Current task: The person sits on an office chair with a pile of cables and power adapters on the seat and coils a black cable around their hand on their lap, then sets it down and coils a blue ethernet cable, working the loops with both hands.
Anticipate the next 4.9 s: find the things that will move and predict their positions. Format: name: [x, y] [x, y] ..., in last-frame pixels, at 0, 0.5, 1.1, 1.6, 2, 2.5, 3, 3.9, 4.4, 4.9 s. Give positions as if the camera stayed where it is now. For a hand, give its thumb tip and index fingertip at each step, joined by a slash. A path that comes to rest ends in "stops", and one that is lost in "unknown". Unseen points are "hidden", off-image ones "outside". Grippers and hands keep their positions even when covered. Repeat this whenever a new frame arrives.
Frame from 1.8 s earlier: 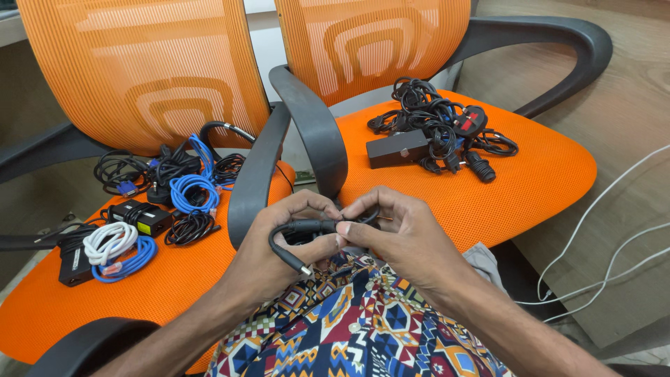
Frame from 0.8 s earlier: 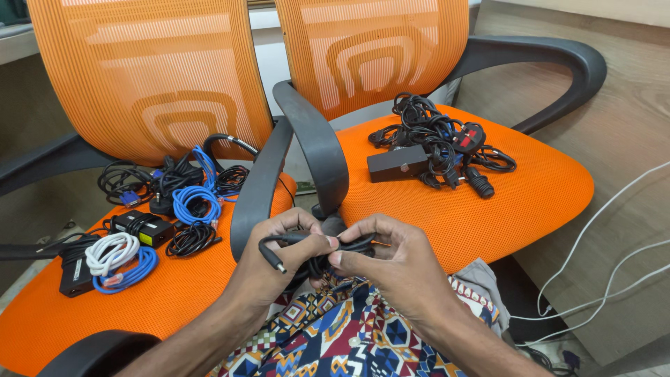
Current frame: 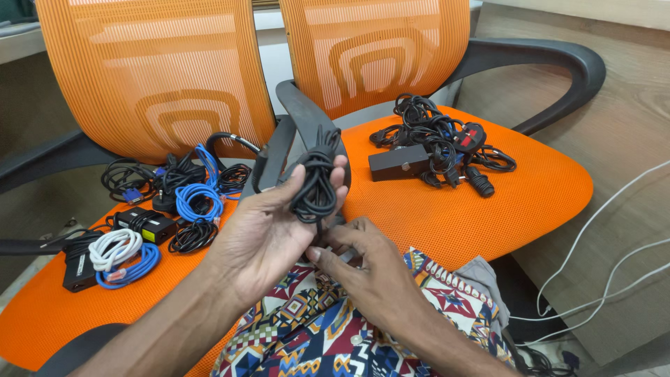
black power adapter with cable: [319, 204] [406, 187] [430, 155] [444, 187] [451, 173] stops
small coiled black cable: [194, 237] [194, 237] [194, 237] [194, 237] [194, 237] [194, 237] [184, 231] [209, 249] stops
left hand: [297, 164]/[332, 154] [321, 212]/[327, 201] [308, 208]/[316, 210] [309, 210]/[315, 212] [310, 212]/[316, 213] [222, 170]/[225, 171] [252, 233]/[246, 211] [221, 203]/[205, 193] [204, 209]/[198, 210] [218, 224]/[174, 209]
right hand: [314, 261]/[317, 246] [417, 144]/[403, 154] [409, 162]/[421, 145] [431, 207]/[414, 182] [438, 182]/[421, 163] [422, 200]/[415, 193] stops

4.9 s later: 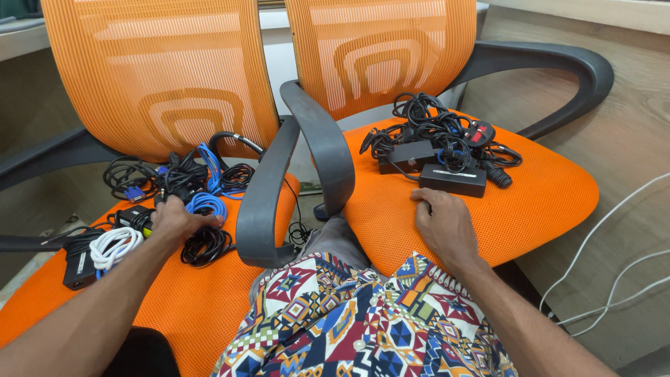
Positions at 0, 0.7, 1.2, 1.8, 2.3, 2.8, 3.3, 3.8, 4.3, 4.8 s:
blue ethernet cable: [206, 208] [194, 156] [347, 187] [359, 237] [394, 202] [376, 258] [386, 252] [386, 251] [375, 235] [356, 247]
left hand: [220, 223]/[175, 207] [190, 137]/[186, 150] [343, 163]/[338, 170] [357, 239]/[348, 238] [339, 215]/[338, 203] [348, 242]/[353, 235] [338, 217]/[356, 236] [337, 217]/[349, 230] [344, 223]/[344, 213] [335, 225]/[328, 205]
right hand: [424, 203]/[417, 195] [422, 200]/[415, 193] [410, 139]/[377, 171] [367, 234]/[360, 233] [403, 202]/[389, 209] [368, 242]/[361, 249] [387, 229]/[380, 243] [393, 223]/[383, 239] [393, 221]/[375, 234] [346, 265]/[345, 268]

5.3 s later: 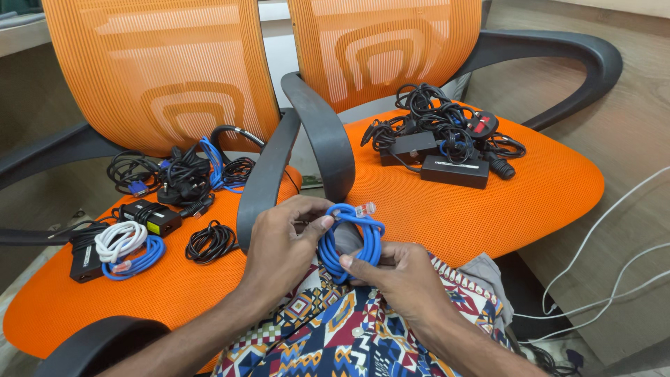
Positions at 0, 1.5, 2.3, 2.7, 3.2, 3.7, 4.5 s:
blue ethernet cable: [351, 242] [353, 254] [368, 263] [370, 269] [367, 271] stops
left hand: [330, 219]/[331, 207] [347, 232]/[339, 217] [357, 247]/[356, 236] [363, 252]/[357, 247] stops
right hand: [343, 262]/[343, 268] [380, 226]/[368, 228] [410, 217]/[372, 250] [401, 225]/[383, 253] [392, 225]/[375, 245] stops

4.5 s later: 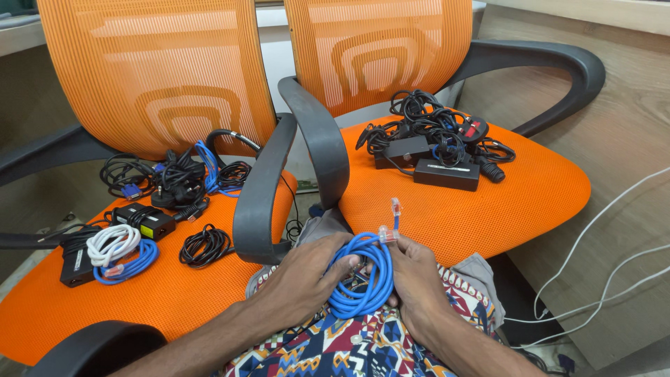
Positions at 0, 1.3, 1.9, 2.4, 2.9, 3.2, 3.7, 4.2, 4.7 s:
blue ethernet cable: [361, 274] [320, 215] [330, 246] [343, 253] [345, 246] [341, 252] [344, 258] [344, 261] [339, 267]
left hand: [355, 258]/[351, 248] [307, 198]/[328, 203] [318, 203]/[348, 224] [331, 218]/[352, 224] [344, 233]/[353, 216] [336, 227]/[344, 212] [350, 236]/[359, 225] [352, 235]/[357, 243] [340, 229]/[344, 240]
right hand: [385, 231]/[368, 253] [382, 230]/[366, 238] [372, 233]/[363, 238] [374, 231]/[371, 233] [370, 236]/[362, 241] [378, 230]/[365, 245] [360, 251]/[349, 252] [359, 255]/[349, 249] [369, 255]/[365, 227]

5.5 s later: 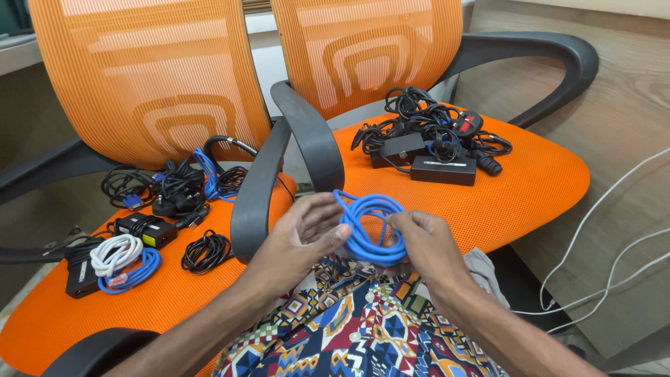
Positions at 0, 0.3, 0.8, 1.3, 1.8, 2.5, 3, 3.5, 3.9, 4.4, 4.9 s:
blue ethernet cable: [373, 228] [329, 227] [333, 215] [341, 227] [338, 230] [338, 238] [326, 241] [333, 258] [349, 276] [341, 257] [356, 245]
left hand: [346, 227]/[342, 205] [318, 198]/[332, 207] [324, 216]/[326, 203] [330, 234]/[333, 205] [333, 231]/[332, 215] [336, 240]/[335, 231] [336, 246]/[333, 233] [345, 265]/[344, 248] [354, 280]/[351, 266] [330, 255]/[327, 247] [350, 240]/[355, 215]
right hand: [389, 216]/[385, 237] [342, 234]/[331, 235] [377, 220]/[369, 211] [382, 221]/[374, 214] [381, 220]/[378, 213] [377, 231]/[372, 224] [376, 229]/[369, 230] [377, 255]/[361, 253] [368, 272]/[357, 268] [374, 225]/[352, 234] [378, 210]/[360, 218]

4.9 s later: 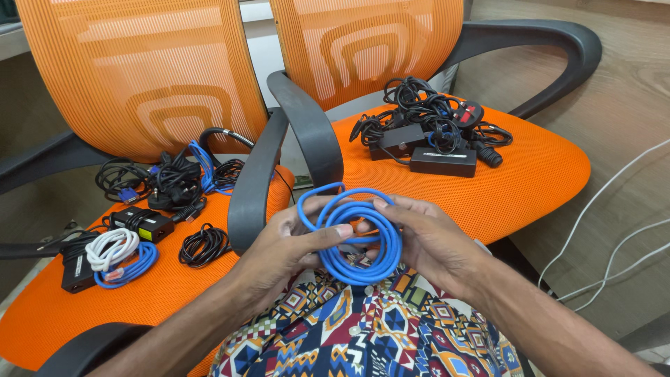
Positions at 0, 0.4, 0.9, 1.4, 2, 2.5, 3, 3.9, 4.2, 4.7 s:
blue ethernet cable: [356, 239] [346, 236] [344, 249] [338, 240] [335, 224] [358, 212] [371, 227] [352, 234] [348, 237] [339, 239]
left hand: [349, 233]/[355, 208] [337, 233]/[336, 211] [340, 239]/[333, 221] [329, 216]/[336, 215] [318, 207]/[332, 195] [329, 217]/[321, 211] [330, 222]/[329, 207] [344, 239]/[347, 224] [333, 219]/[352, 226] [308, 202]/[339, 219]
right hand: [378, 203]/[359, 211] [375, 203]/[355, 212] [374, 200]/[348, 222] [351, 247]/[336, 243] [356, 248]/[350, 255] [382, 216]/[365, 206] [404, 172]/[380, 206] [391, 223]/[373, 216] [382, 231]/[373, 220] [375, 229]/[358, 216]

